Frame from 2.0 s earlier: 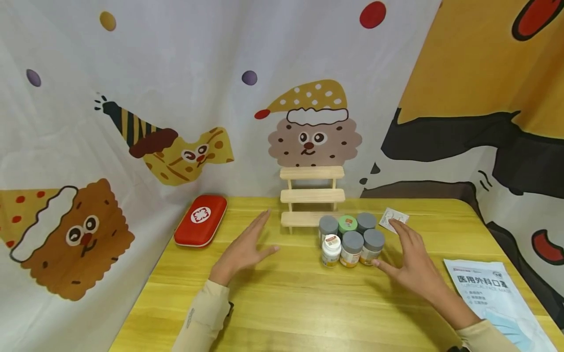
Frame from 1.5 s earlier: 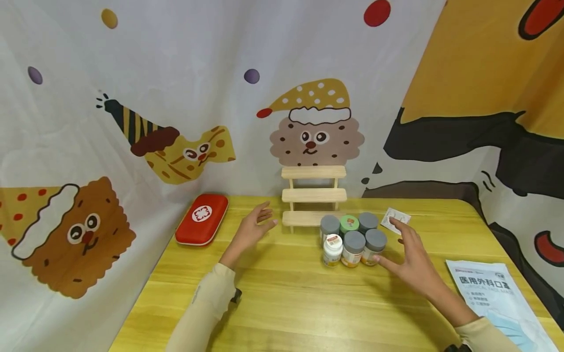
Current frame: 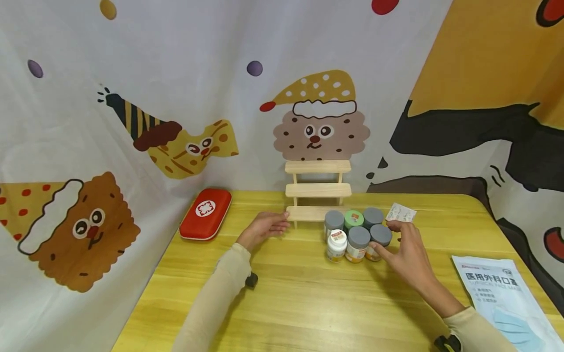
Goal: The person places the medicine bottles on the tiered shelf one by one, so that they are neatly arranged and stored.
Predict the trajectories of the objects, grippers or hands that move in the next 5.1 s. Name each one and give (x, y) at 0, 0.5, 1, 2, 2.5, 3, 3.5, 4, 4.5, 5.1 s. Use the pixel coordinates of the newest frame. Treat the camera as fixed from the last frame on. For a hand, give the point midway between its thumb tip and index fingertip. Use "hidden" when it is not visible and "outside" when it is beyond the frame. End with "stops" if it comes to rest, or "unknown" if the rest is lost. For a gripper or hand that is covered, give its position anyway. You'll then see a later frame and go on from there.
grey-capped medicine bottle with white and orange label: (378, 242) (379, 244) (384, 245) (383, 221) (366, 202) (348, 183) (338, 168) (325, 156) (315, 152) (308, 153)
right hand: (383, 235) (384, 238) (388, 239) (389, 216) (372, 195) (354, 175) (345, 157) (332, 146) (321, 142) (312, 142)

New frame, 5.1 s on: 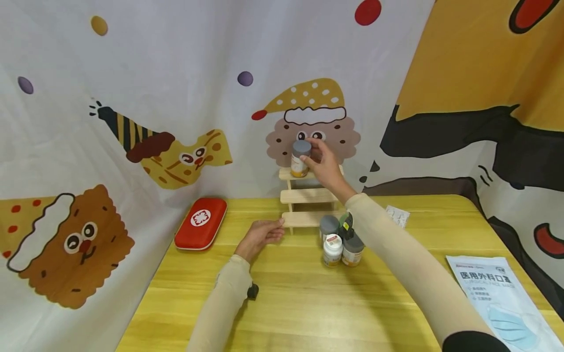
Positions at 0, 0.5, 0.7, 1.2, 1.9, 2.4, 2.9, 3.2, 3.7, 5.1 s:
right hand: (304, 148) (301, 148) (300, 147) (299, 148) (318, 153) (333, 162) (347, 183) (350, 194) (352, 219) (355, 242)

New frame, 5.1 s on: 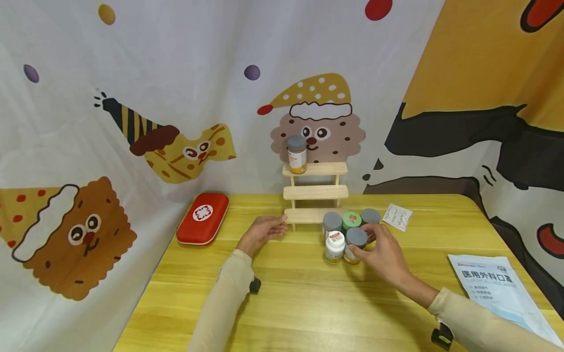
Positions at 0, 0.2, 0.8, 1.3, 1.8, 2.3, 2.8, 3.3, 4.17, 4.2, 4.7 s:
grey-capped medicine bottle with white and orange label: (354, 245) (354, 246) (357, 247) (360, 242) (363, 223) (358, 202) (347, 193) (339, 170) (320, 157) stops
right hand: (359, 239) (359, 240) (360, 243) (364, 236) (369, 214) (361, 193) (350, 183) (342, 161) (323, 146) stops

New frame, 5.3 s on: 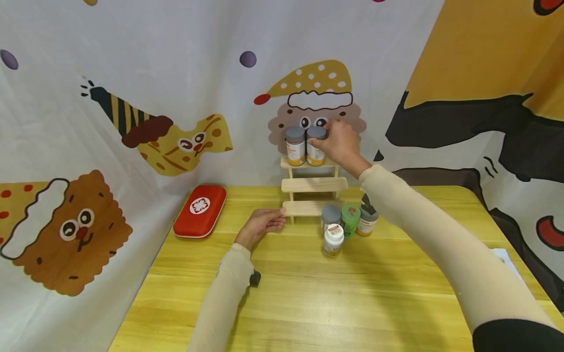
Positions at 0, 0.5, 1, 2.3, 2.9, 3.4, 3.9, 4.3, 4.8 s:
right hand: (319, 138) (318, 135) (321, 146) (348, 195) (345, 221) (340, 232) (338, 236) stops

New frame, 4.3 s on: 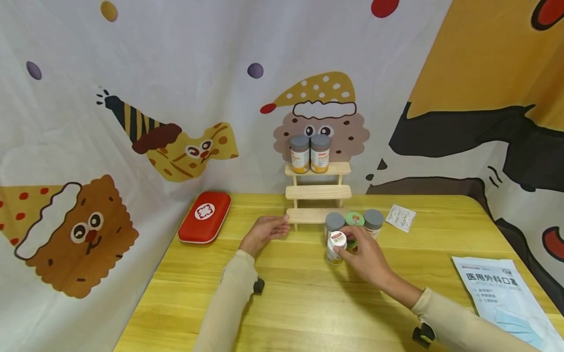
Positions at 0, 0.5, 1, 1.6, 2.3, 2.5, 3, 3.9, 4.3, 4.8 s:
small white medicine bottle: (336, 246) (335, 248) (340, 242) (347, 235) (345, 209) (347, 201) (346, 184) (342, 159) (342, 155) (340, 152)
right hand: (340, 242) (340, 242) (345, 235) (352, 226) (351, 198) (351, 190) (350, 173) (347, 150) (346, 145) (345, 142)

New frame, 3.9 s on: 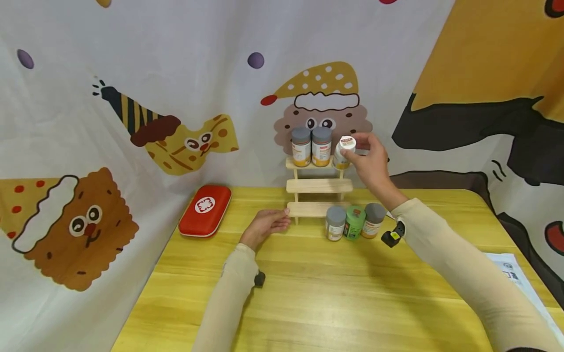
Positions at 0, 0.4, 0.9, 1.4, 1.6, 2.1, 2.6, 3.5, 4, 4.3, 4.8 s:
right hand: (349, 143) (349, 138) (347, 135) (346, 135) (346, 135) (346, 138) (351, 151) (366, 180) (380, 196) (380, 205) (376, 210)

